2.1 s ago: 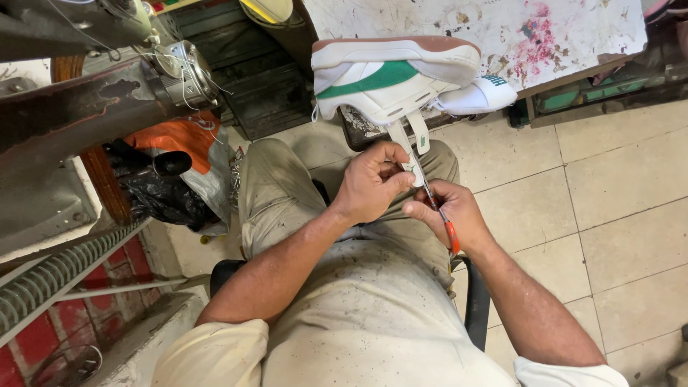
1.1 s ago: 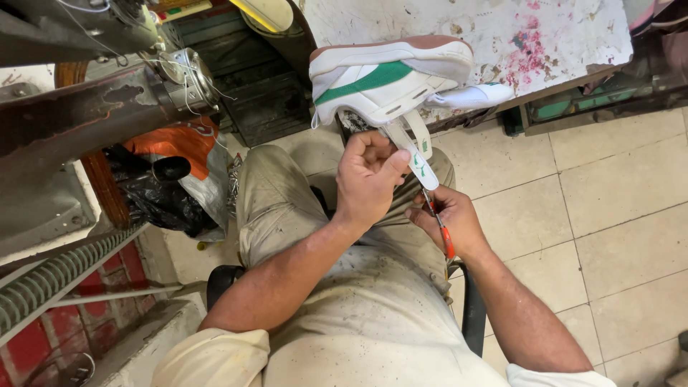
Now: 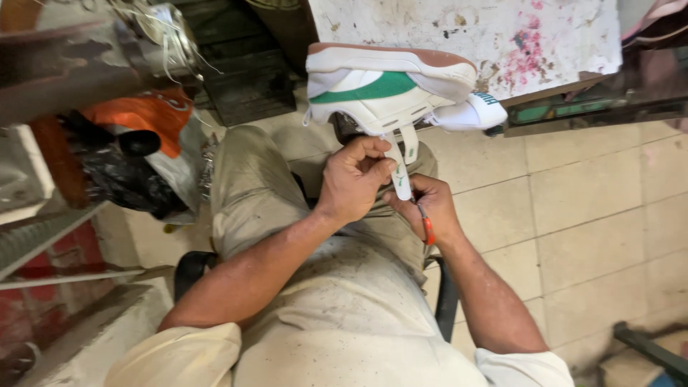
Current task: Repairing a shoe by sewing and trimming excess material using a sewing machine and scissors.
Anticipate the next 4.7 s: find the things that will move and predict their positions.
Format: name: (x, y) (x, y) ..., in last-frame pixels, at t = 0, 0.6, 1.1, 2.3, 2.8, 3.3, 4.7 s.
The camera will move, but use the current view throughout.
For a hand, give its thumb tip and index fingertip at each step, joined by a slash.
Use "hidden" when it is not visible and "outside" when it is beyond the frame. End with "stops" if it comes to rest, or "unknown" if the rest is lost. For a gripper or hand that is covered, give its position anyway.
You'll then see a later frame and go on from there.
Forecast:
white and green sneaker: (389, 86) (388, 84) (388, 88) (398, 68) (402, 44) (402, 42) (396, 54)
red-handled scissors: (420, 211) (417, 202) (415, 201) (469, 193) (464, 133) (476, 138) (486, 146)
left hand: (391, 162)/(387, 146) (388, 164)/(386, 148) (386, 164)/(384, 148) (414, 103)/(396, 119) (390, 98)/(390, 104) (400, 79)/(397, 73) (388, 105)/(414, 94)
right hand: (383, 197)/(393, 193) (385, 198)/(399, 200) (376, 193)/(391, 193) (452, 186)/(462, 180) (455, 141)/(472, 124) (485, 127)/(493, 116) (446, 141)/(471, 125)

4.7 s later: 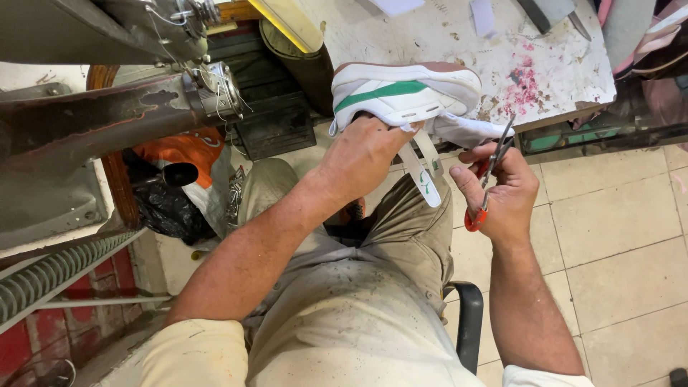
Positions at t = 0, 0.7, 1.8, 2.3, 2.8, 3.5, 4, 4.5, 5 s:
white and green sneaker: (404, 94) (403, 102) (410, 99) (413, 96) (414, 74) (429, 109) (425, 134) (396, 78) (427, 85)
red-handled scissors: (490, 170) (441, 169) (454, 172) (443, 164) (479, 219) (478, 208) (533, 198) (477, 147) (490, 135)
left hand: (399, 136)/(421, 126) (392, 147)/(384, 156) (397, 152)/(388, 156) (402, 148)/(397, 154) (392, 107)/(422, 93) (414, 88)/(432, 72) (414, 104)/(441, 80) (452, 99)/(455, 112) (441, 121)/(430, 44)
right hand: (453, 166)/(476, 152) (451, 177)/(464, 166) (467, 180)/(477, 172) (455, 173)/(463, 164) (458, 212)/(477, 200) (452, 210)/(473, 190) (501, 172)/(542, 156) (439, 158)/(458, 139) (456, 129)/(476, 122)

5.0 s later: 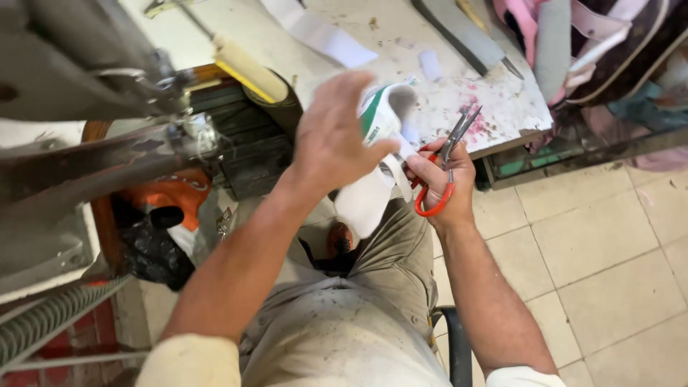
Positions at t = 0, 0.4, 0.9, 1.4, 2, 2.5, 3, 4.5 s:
white and green sneaker: (383, 124) (386, 127) (376, 132) (377, 134) (378, 136) (381, 137) (382, 138) (377, 132)
red-handled scissors: (443, 161) (433, 176) (426, 204) (419, 241) (410, 222) (406, 221) (407, 222) (438, 237)
left hand: (398, 153)/(379, 90) (361, 154)/(375, 107) (393, 202)/(396, 177) (395, 196)/(393, 180) (396, 201)/(392, 186) (397, 201)/(393, 186) (396, 203)/(392, 187) (397, 219)/(383, 187)
right hand: (414, 159)/(430, 152) (399, 173)/(422, 163) (399, 198)/(421, 186) (400, 234)/(426, 227) (408, 221)/(423, 216) (405, 224)/(420, 215) (404, 224)/(420, 215) (413, 233)/(428, 222)

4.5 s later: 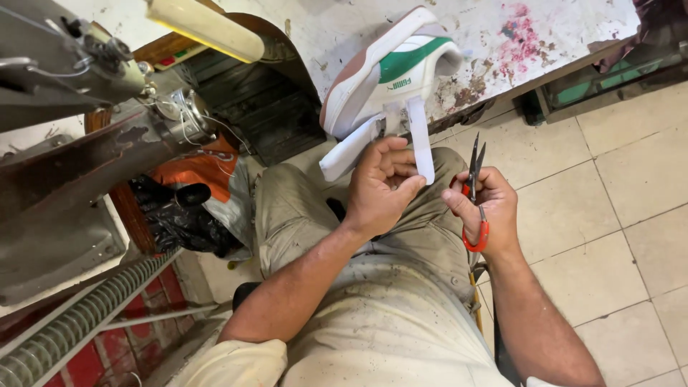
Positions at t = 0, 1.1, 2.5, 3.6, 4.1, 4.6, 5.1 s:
red-handled scissors: (474, 191) (480, 32) (492, 39) stops
small white velcro patch: outside outside outside (457, 187) (454, 180) (420, 148) (389, 127)
left hand: (423, 178)/(404, 143) (394, 202)/(388, 179) (322, 213)/(305, 184) (420, 170)/(419, 165) (415, 187)/(407, 117) (390, 155)/(393, 125) (380, 160)/(367, 114)
right hand: (444, 191)/(461, 177) (493, 51)/(497, 34) outside (454, 191)/(458, 180) (454, 183)/(458, 172) (421, 154)/(431, 133) (390, 125)/(404, 110)

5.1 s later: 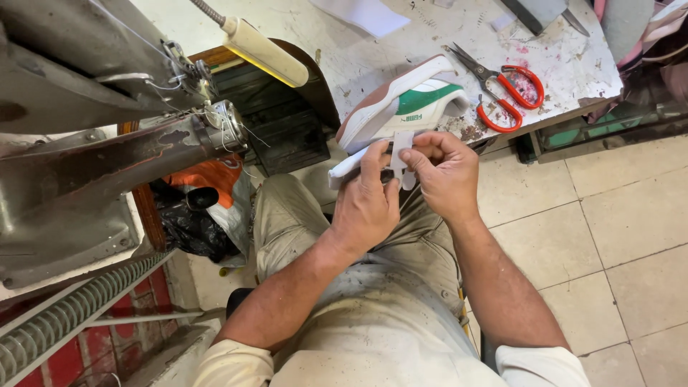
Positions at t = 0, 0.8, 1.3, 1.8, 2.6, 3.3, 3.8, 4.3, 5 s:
small white velcro patch: (402, 153) (401, 148) (402, 143) (400, 145) (405, 136) (411, 135) (409, 133) (397, 137) (398, 142)
left hand: (393, 182)/(386, 140) (395, 174)/(380, 151) (389, 162)/(395, 165) (406, 180)/(408, 180) (403, 144)/(403, 146) (400, 124)/(404, 132) (396, 130)/(397, 104) (397, 140)/(398, 151) (396, 147)/(392, 157)
right hand: (403, 151)/(416, 139) (400, 142)/(410, 136) (401, 146)/(412, 137) (402, 145)/(413, 138) (416, 139)/(425, 136) (419, 140)/(424, 130) (427, 97)/(440, 82) (413, 143)/(427, 125) (405, 167)/(417, 155)

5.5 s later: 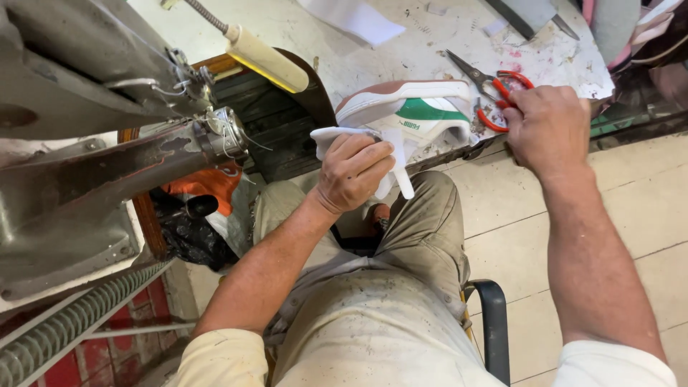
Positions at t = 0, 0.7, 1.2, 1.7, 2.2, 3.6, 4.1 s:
white and green sneaker: (404, 116) (404, 118) (402, 121) (399, 123) (401, 122) (402, 111) (388, 114)
red-handled scissors: (491, 89) (472, 174) (456, 168) (445, 161) (442, 161) (509, 84) (509, 91)
right hand: (504, 110)/(511, 95) (474, 184)/(487, 158) (463, 168)/(461, 157) (448, 164)/(446, 158) (456, 155)/(445, 155) (511, 90)/(521, 73) (400, 137)/(397, 128)

